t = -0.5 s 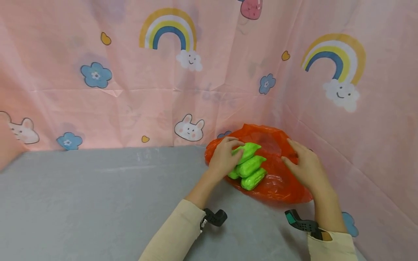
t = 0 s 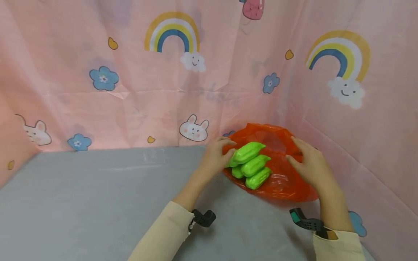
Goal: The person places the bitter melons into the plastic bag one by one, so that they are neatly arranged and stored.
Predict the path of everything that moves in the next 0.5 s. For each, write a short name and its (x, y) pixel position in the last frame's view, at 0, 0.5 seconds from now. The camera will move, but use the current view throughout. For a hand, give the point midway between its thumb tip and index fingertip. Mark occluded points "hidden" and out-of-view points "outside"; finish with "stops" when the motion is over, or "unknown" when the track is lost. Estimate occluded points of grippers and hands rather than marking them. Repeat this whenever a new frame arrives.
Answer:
left hand: (241, 147) (206, 149)

